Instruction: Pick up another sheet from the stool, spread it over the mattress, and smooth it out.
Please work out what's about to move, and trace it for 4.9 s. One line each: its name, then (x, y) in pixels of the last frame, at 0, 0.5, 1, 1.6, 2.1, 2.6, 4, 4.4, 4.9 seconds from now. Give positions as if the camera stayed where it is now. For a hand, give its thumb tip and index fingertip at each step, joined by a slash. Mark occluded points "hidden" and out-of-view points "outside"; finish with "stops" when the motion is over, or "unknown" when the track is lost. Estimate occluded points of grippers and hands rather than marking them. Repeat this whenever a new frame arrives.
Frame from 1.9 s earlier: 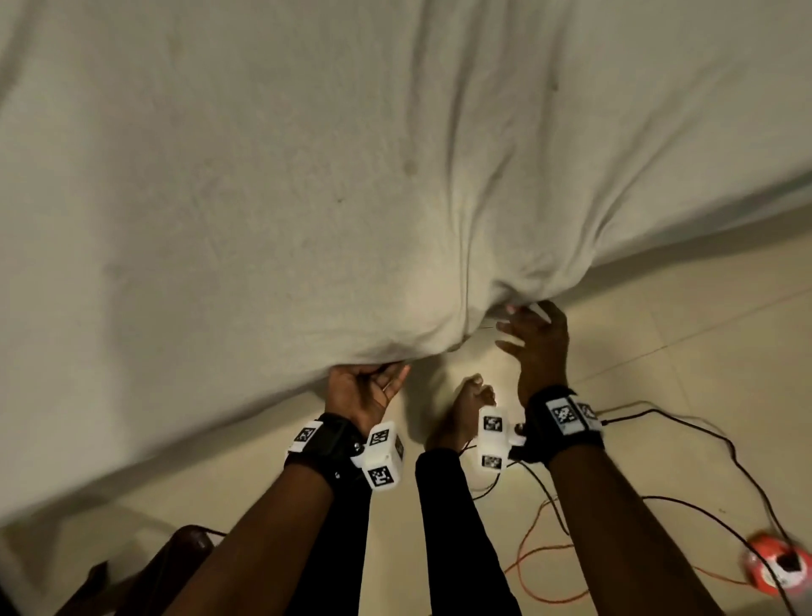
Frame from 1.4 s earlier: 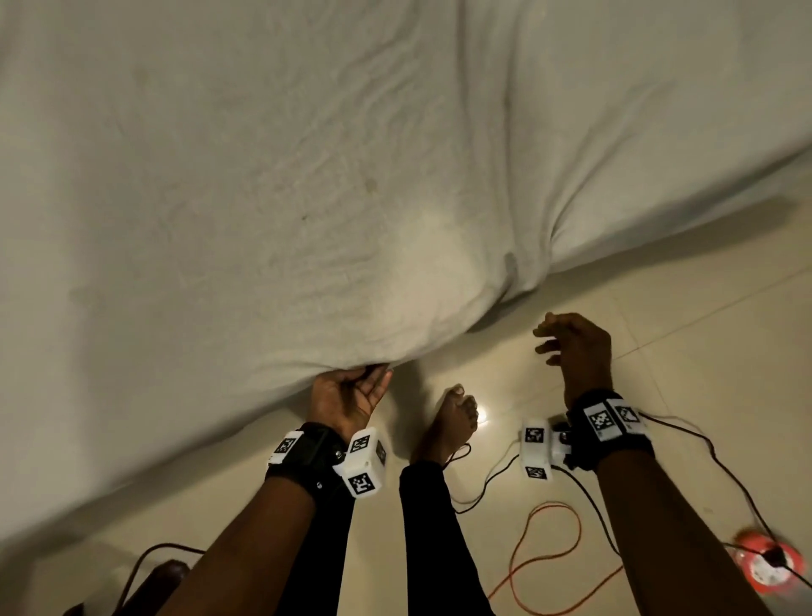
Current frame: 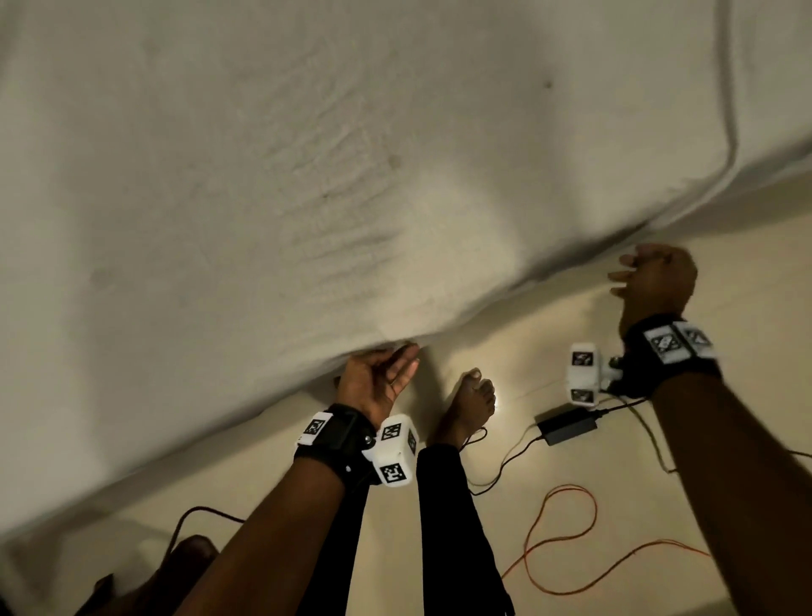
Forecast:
white bed sheet: (368, 178) (299, 229) (258, 239) (285, 255) (303, 246) (327, 219) outside outside outside
left hand: (395, 358)/(398, 345) (320, 371)/(325, 370) (322, 386)/(327, 384) (309, 375)/(318, 350) (298, 363)/(307, 337) (307, 367)/(321, 339) (604, 196)/(627, 244) (607, 195)/(634, 236) (608, 192)/(622, 240)
right hand: (651, 258)/(639, 246) (421, 337)/(430, 324) (439, 335)/(445, 338) (439, 316)/(420, 311) (443, 294)/(410, 282) (426, 293)/(422, 291) outside outside outside

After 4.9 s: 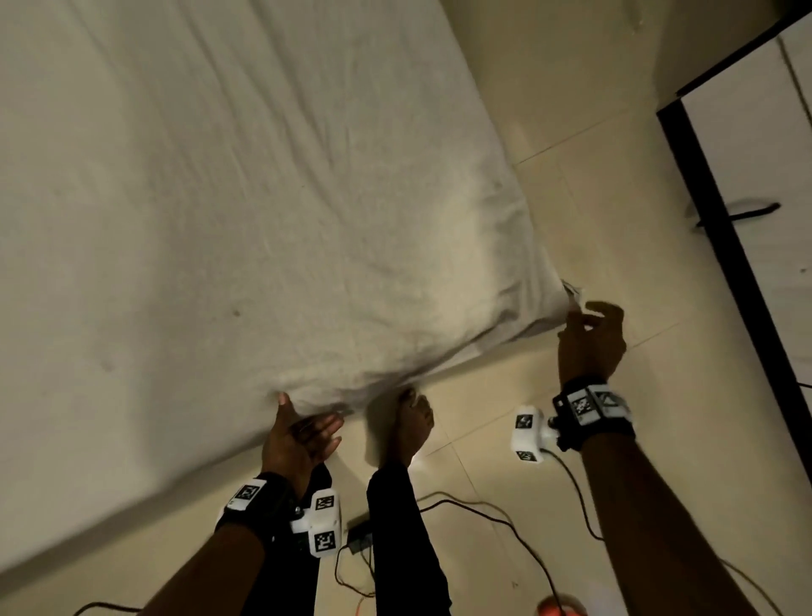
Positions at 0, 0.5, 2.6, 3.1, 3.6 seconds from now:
white bed sheet: (235, 216) (241, 226) hidden hidden (273, 257)
right hand: (575, 309)/(579, 306) (579, 292)/(572, 292) unknown

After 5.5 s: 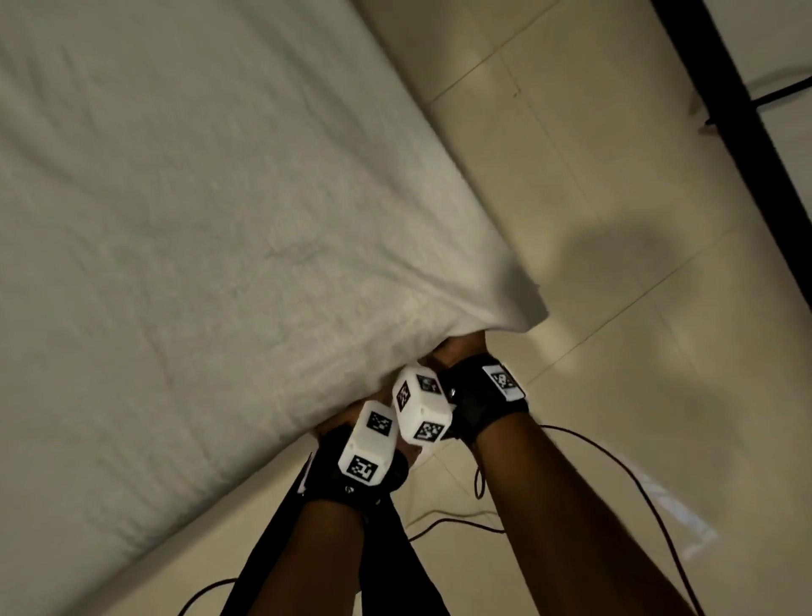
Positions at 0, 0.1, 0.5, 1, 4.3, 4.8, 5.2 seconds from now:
white bed sheet: hidden hidden hidden (177, 244) (170, 235) (167, 221) (140, 229)

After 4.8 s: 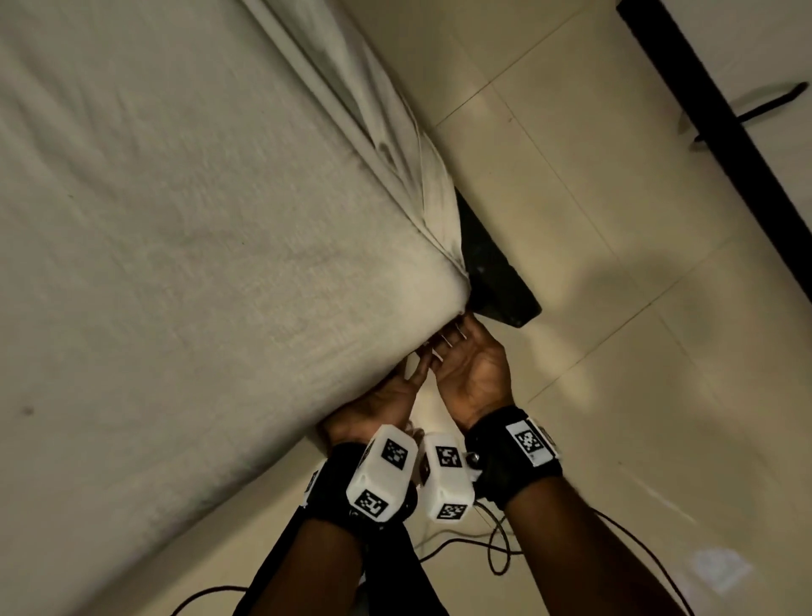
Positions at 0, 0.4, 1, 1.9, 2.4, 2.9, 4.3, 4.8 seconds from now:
white bed sheet: (190, 235) (162, 242) outside outside (46, 206) outside (74, 247) (119, 260)
left hand: (336, 369)/(378, 334) (341, 374)/(382, 349) (443, 233)/(446, 226) (408, 158)/(416, 171) (390, 191)/(398, 170) (382, 160)/(400, 153) unknown
right hand: (463, 314)/(449, 303) (464, 277)/(429, 268) (565, 293)/(540, 291) (410, 119)/(388, 141) unknown

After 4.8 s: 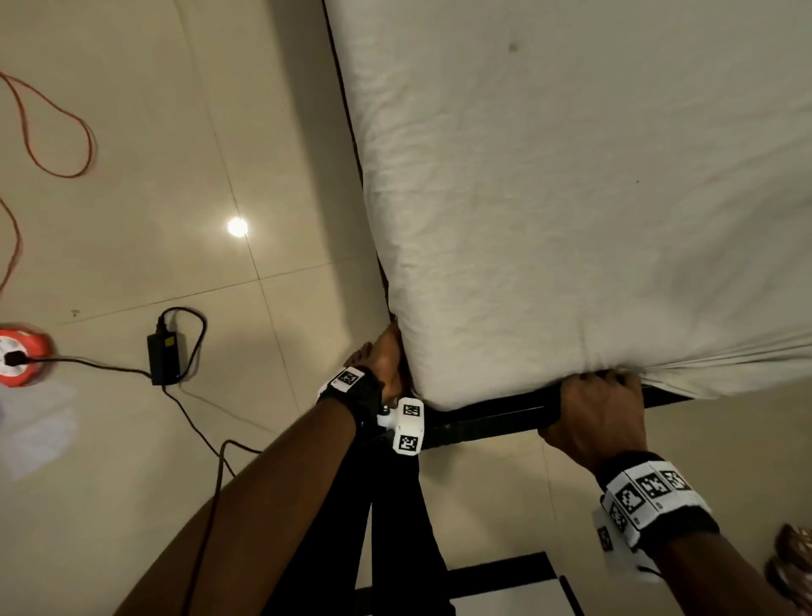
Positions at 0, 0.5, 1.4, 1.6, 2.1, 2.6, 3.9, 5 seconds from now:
white bed sheet: (577, 178) (554, 182) (657, 162) (701, 132) (747, 138) (747, 103) (746, 121) (802, 127)
left hand: (405, 311)/(432, 330) (401, 314)/(412, 350) (411, 354)/(410, 384) (478, 386)/(448, 410) (741, 420)/(688, 370) (787, 414)/(684, 373) (740, 405)/(689, 372) outside/(765, 354)
right hand: (566, 451)/(584, 431) (568, 455)/(582, 434) (601, 437)/(609, 412) (684, 411)/(716, 394) outside (749, 402)/(748, 379) (793, 414)/(768, 381) outside

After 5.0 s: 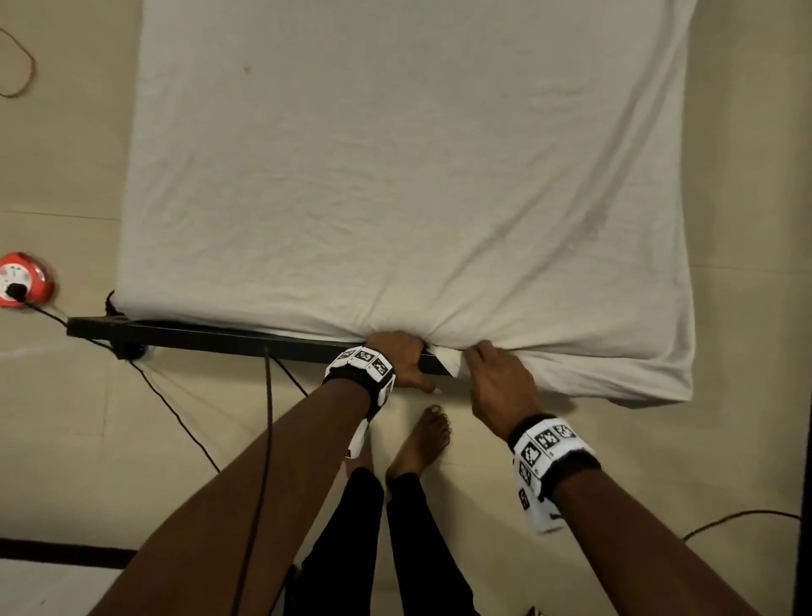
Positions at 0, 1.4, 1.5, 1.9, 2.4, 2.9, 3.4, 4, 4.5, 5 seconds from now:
white bed sheet: (412, 171) (387, 168) (388, 168) (397, 164) (429, 171) (431, 176) (425, 184) (453, 182) (452, 168) (450, 183)
left hand: (442, 387)/(413, 359) (353, 371)/(336, 347) (354, 375)/(334, 348) (354, 374)/(340, 347) (528, 397)/(500, 364) (551, 355)/(507, 371) (547, 354)/(525, 356) (592, 394)/(567, 370) (620, 352)/(589, 356) (617, 352)/(590, 351)
right hand: (486, 401)/(474, 373) (341, 359)/(358, 340) (340, 361)/(356, 345) (359, 369)/(368, 348) (579, 417)/(589, 384) (549, 380)/(547, 370) (560, 346)/(570, 377) (661, 376)/(666, 380) (641, 388)/(638, 387) (630, 411)/(594, 375)

